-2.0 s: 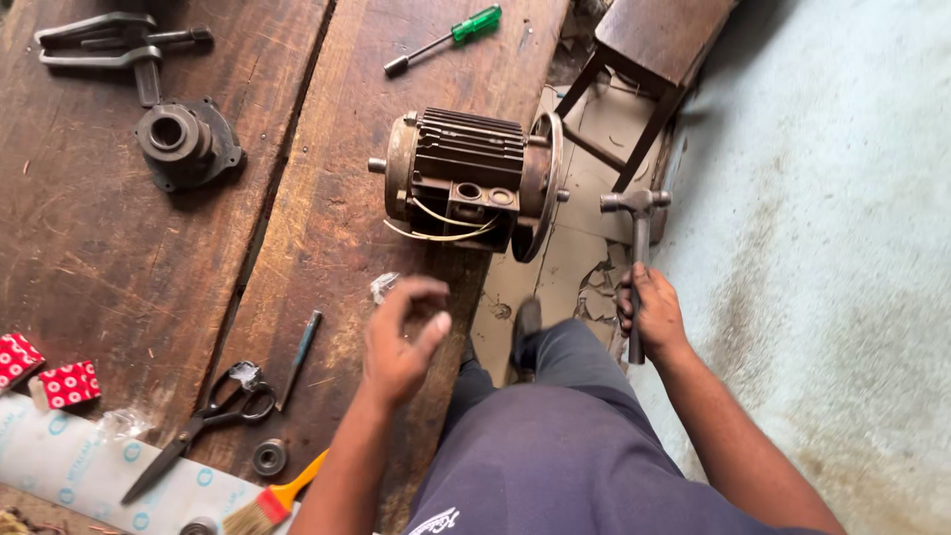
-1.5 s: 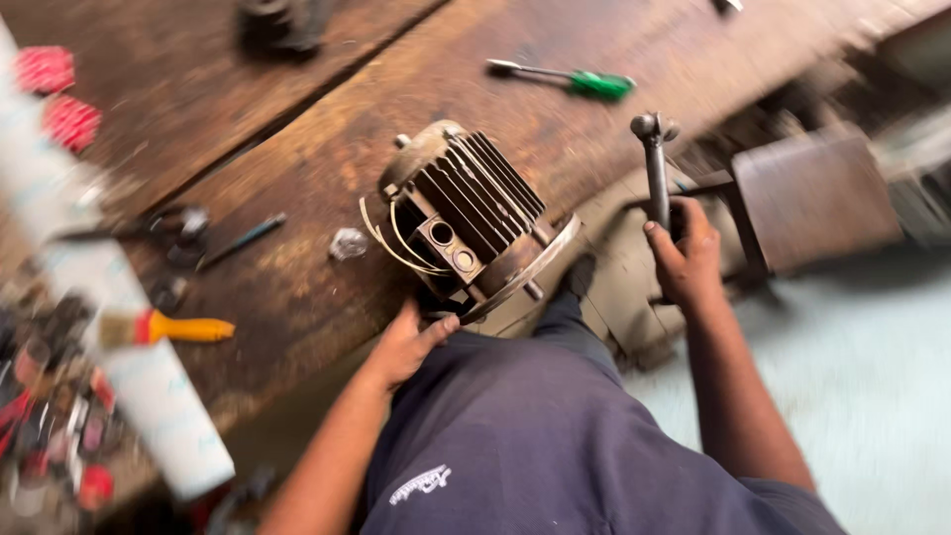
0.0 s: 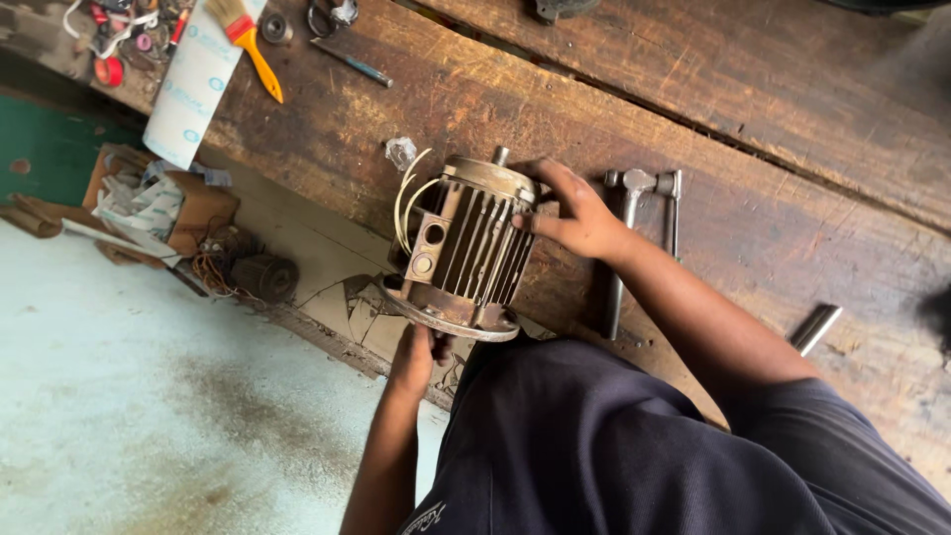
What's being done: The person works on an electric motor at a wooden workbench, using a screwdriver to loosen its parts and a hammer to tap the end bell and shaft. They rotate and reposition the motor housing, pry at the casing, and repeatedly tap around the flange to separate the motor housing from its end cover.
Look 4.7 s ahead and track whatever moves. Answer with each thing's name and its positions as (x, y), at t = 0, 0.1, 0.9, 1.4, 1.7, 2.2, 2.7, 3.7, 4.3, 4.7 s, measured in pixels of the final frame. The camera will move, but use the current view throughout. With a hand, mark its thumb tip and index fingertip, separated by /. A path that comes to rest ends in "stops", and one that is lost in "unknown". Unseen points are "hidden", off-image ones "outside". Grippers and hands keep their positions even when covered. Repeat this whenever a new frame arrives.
electric motor: (467, 247) (469, 246) (487, 183) (482, 172) (464, 183) (451, 192) (453, 194) (458, 191) (469, 190) (467, 191)
green-handled socket screwdriver: (676, 220) (676, 220) (676, 220) (676, 220) (667, 247) (564, 296) (562, 284) (651, 311) (703, 285) (698, 296)
left hand: (416, 309)/(449, 330) (409, 304)/(438, 305) (419, 115)/(433, 96) (402, 112)/(444, 88) (382, 143)/(430, 93) (370, 158)/(406, 122) (373, 161)/(408, 128) (385, 155)/(417, 134) (422, 129)/(441, 106) (415, 132)/(436, 111)
right hand: (519, 224)/(517, 172) (530, 233)/(530, 180) (514, 311)/(526, 261) (590, 305)/(607, 293) (659, 285)/(685, 269) (573, 341)/(587, 310) (587, 339)/(581, 302) (640, 339)/(665, 328) (690, 319)/(724, 309) (603, 315)/(629, 302)

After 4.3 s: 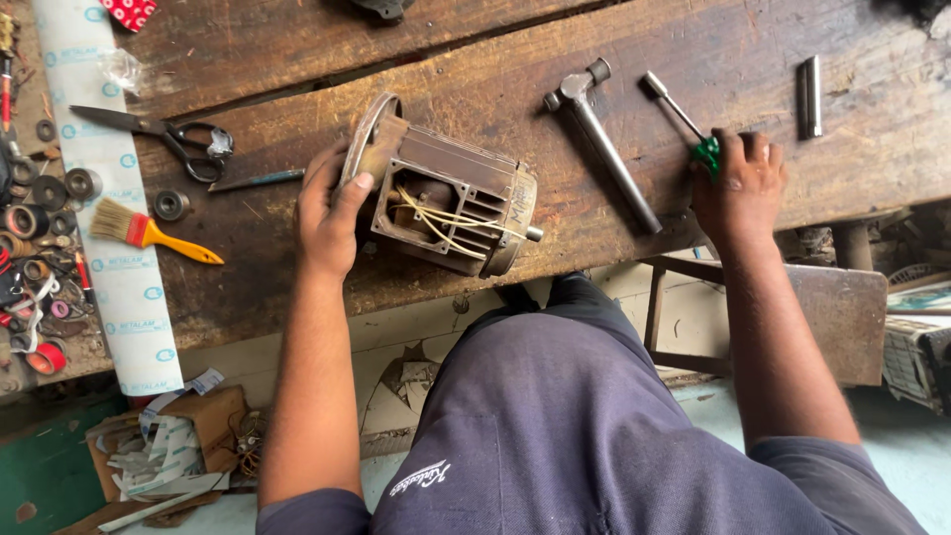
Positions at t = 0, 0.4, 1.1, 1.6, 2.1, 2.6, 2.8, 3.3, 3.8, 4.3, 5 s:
electric motor: (444, 196) (444, 199) (438, 221) (431, 239) (445, 265) (449, 265) (450, 267) (450, 260) (452, 250) (453, 247) (457, 241)
green-handled socket screwdriver: (689, 125) (698, 132) (698, 132) (689, 126) (583, 166) (560, 164) (561, 160) (558, 161) (559, 157) (560, 142) (570, 140)
left hand: (363, 179)/(361, 151) (360, 186)/(361, 159) (383, 254)/(362, 217) (381, 293)/(349, 255) (377, 295)/(366, 270) (383, 300)/(368, 269) (383, 302)/(371, 276) (383, 298)/(373, 276) (385, 288)/(378, 271) (382, 275)/(374, 256) (385, 270)/(377, 250)
right hand: (697, 165)/(718, 134) (628, 217)/(642, 188) (528, 271)/(536, 206) (685, 173)/(724, 130) (617, 180)/(609, 173) (584, 153)/(610, 159) (585, 160)/(589, 164) (585, 162)/(586, 156) (587, 162)/(593, 147) (589, 151)/(585, 145) (590, 143)/(594, 112)

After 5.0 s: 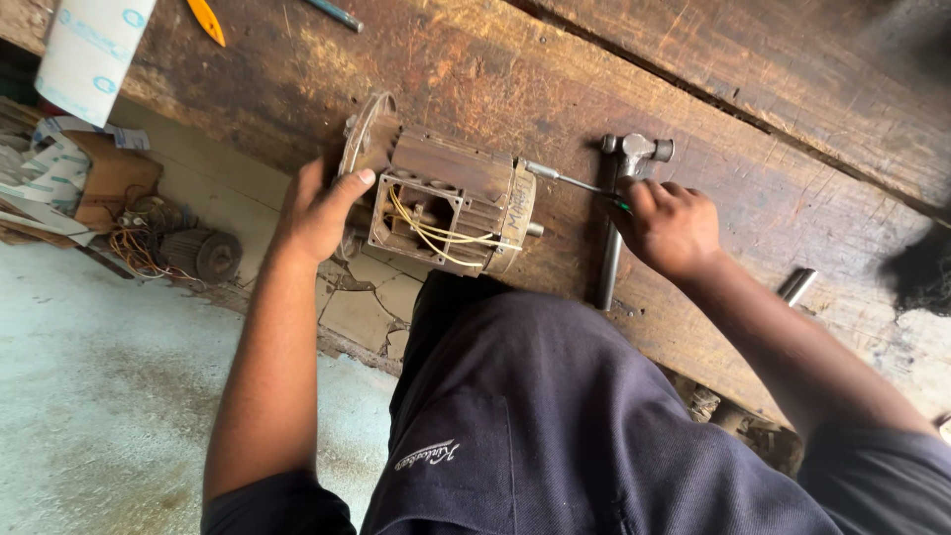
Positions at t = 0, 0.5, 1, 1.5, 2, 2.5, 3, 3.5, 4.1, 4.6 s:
electric motor: (443, 198) (442, 197) (441, 198) (442, 197) (442, 197) (440, 195) (439, 193) (438, 194) (446, 177) (457, 158)
green-handled socket screwdriver: (594, 190) (595, 188) (593, 187) (595, 184) (593, 181) (596, 184) (594, 186) (594, 184) (612, 270) (567, 279)
left hand: (363, 174)/(370, 150) (365, 175)/(371, 153) (363, 177)/(369, 153) (363, 178)/(369, 152) (365, 180)/(369, 149) (364, 179)/(369, 150) (361, 174)/(371, 145) (361, 173)/(369, 144) (375, 128)/(370, 112) (387, 104)/(373, 58)
right hand: (607, 205)/(631, 183) (623, 207)/(643, 196) (627, 207)/(637, 196) (629, 205)/(632, 182) (627, 197)/(643, 171) (625, 205)/(636, 179) (626, 207)/(632, 182) (630, 198)/(624, 168) (647, 296)/(642, 274) (610, 301)/(596, 276)

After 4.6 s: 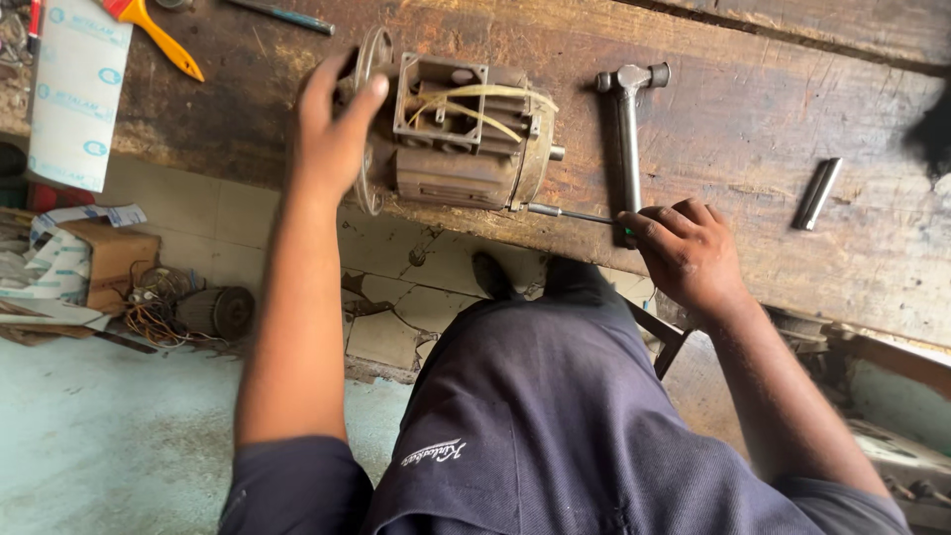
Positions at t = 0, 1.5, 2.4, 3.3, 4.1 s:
electric motor: (456, 131) (461, 137) (466, 134) (469, 122) (437, 134)
green-handled socket screwdriver: (597, 218) (594, 221) (602, 223) (697, 210) (773, 166)
left hand: (378, 89)/(352, 51) (362, 106)/(368, 86) (368, 102)/(375, 82) (538, 205)/(532, 208) (293, 123)/(306, 104)
right hand: (642, 237)/(622, 216) (634, 237)/(633, 211) (649, 225)/(641, 222) (721, 235)/(727, 216) (539, 224)/(536, 211)

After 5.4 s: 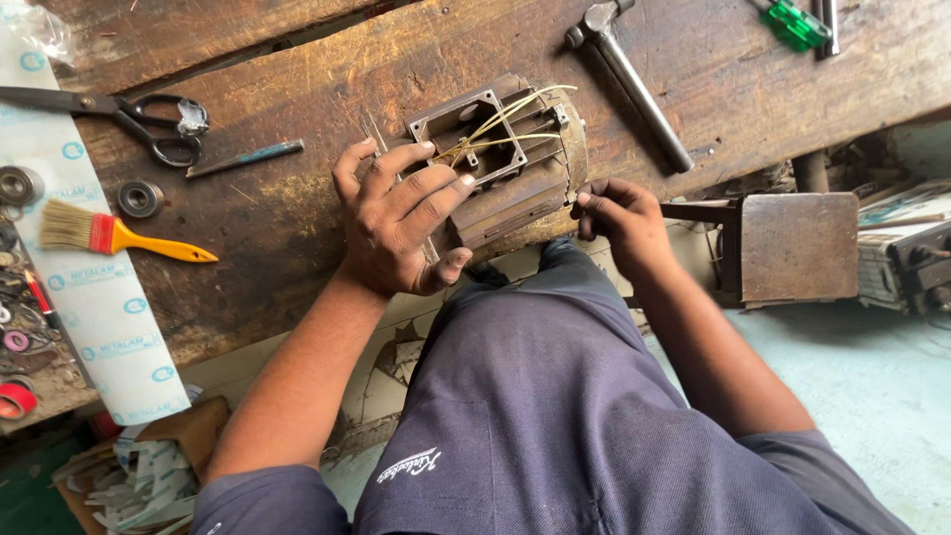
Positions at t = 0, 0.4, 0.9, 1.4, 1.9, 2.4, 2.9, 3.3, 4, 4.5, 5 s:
electric motor: (487, 169) (485, 172) (485, 171) (485, 170) (506, 174) (498, 174) stops
ball-peen hammer: (633, 82) (633, 82) (633, 82) (622, 67) (637, 210) (664, 207) (665, 206) (664, 206) (675, 182) (704, 128) (704, 128)
left hand: (470, 247)/(467, 179) (469, 255)/(467, 179) (469, 249)/(467, 178) (449, 224)/(441, 165) (469, 227)/(441, 176) (458, 225)/(437, 178) stops
right hand: (584, 200)/(583, 200) (585, 191)/(586, 199) (606, 172)/(604, 179) (617, 98)/(629, 78) (617, 216)/(595, 235) (637, 212)/(612, 228) (635, 208)/(615, 225) (632, 205)/(615, 223) (640, 195)/(630, 193) (629, 147)/(637, 133) (557, 185)/(556, 193)

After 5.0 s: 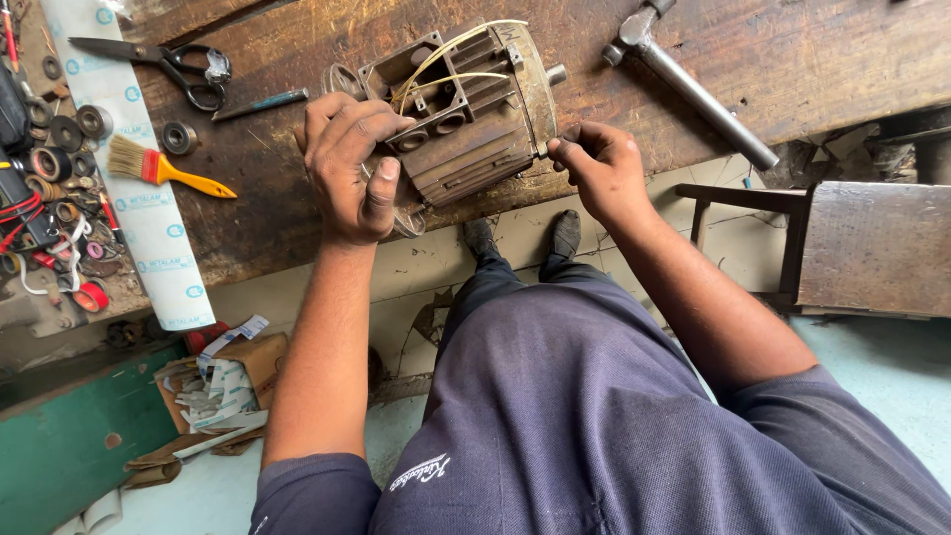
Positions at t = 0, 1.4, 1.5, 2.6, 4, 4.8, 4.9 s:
green-handled socket screwdriver: outside outside outside (632, 103) (631, 109) (637, 107) (666, 96)
left hand: (391, 163)/(406, 125) (402, 151)/(414, 114) (399, 135)/(409, 110) (355, 159)/(339, 134) (362, 156)/(332, 141) stops
right hand: (554, 144)/(557, 153) (814, 31)/outside outside (694, 107)/(646, 84) (666, 115)/(655, 83) (681, 99)/(651, 89) (714, 93)/(684, 80)

